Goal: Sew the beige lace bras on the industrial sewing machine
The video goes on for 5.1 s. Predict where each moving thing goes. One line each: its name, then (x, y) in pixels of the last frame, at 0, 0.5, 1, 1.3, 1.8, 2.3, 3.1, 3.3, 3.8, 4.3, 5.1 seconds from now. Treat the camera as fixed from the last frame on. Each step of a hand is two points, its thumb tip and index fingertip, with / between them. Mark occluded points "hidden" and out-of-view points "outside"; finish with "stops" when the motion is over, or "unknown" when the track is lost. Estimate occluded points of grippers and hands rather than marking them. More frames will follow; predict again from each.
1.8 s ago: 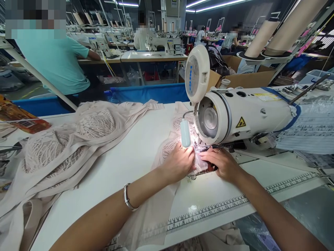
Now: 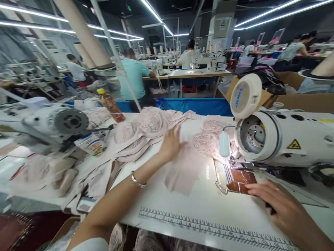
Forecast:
beige lace bra: (137, 128) (132, 131) (218, 227) (218, 213) (218, 212) (215, 217) (216, 225) (212, 218) (213, 212) (253, 214) (244, 215)
small black thread snips: (269, 208) (271, 230) (256, 224) (247, 219) (234, 213) (236, 218) (230, 237) (221, 231) (231, 226) (236, 205) (242, 178)
left hand: (182, 141)/(179, 130) (122, 135)/(126, 135) (183, 170)/(188, 159) (225, 239)/(219, 241) (221, 213)/(205, 226) (219, 220)/(226, 222) (202, 185)/(201, 198) (208, 195)/(199, 214) (175, 156)/(169, 143) (244, 218)/(255, 202) (231, 185)/(230, 174)
right hand: (272, 205)/(247, 192) (269, 219)/(247, 210) (226, 244)/outside (228, 214)/(224, 228) (221, 201)/(226, 220) (222, 213)/(230, 230) (217, 231)/(234, 248) (216, 230)/(218, 241) (228, 226)/(224, 229) (254, 187)/(253, 192) (237, 175)/(239, 181)

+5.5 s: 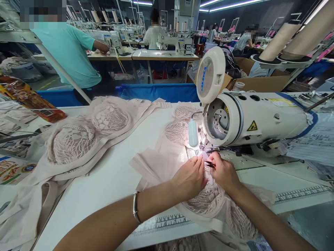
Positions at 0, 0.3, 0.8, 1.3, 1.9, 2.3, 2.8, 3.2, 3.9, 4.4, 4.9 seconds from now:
beige lace bra: (215, 199) (215, 197) (216, 198) (215, 197) (216, 197) (212, 188) (209, 191) (209, 183) (207, 178) (207, 176) (207, 172)
small black thread snips: (210, 165) (208, 165) (208, 168) (207, 167) (210, 166) (205, 160) (223, 188) (218, 175) (214, 167) (215, 165) (215, 162)
left hand: (209, 178)/(204, 162) (208, 177)/(205, 164) (209, 177)/(205, 157) (208, 176)/(203, 156) (204, 178)/(206, 169) (195, 166)/(196, 171) (210, 184)/(203, 174) (208, 180)/(203, 175) (207, 174)/(200, 171) (207, 176)/(202, 165) (207, 177)/(201, 163)
right hand: (211, 162)/(208, 162) (208, 161)/(204, 161) (211, 163)/(202, 155) (213, 162)/(203, 155) (215, 164)/(203, 156) (213, 158)/(204, 159) (220, 181)/(223, 189) (223, 173)/(204, 160) (219, 166)/(203, 155) (218, 164)/(203, 155) (222, 162)/(202, 155)

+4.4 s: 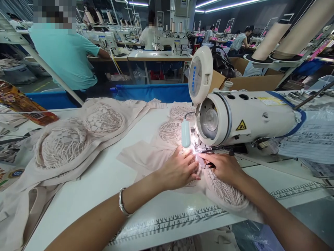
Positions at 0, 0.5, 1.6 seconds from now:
small black thread snips: (210, 165) (210, 162) (218, 171)
right hand: (213, 164)/(198, 155) (217, 161)/(197, 155) (221, 167)/(204, 162)

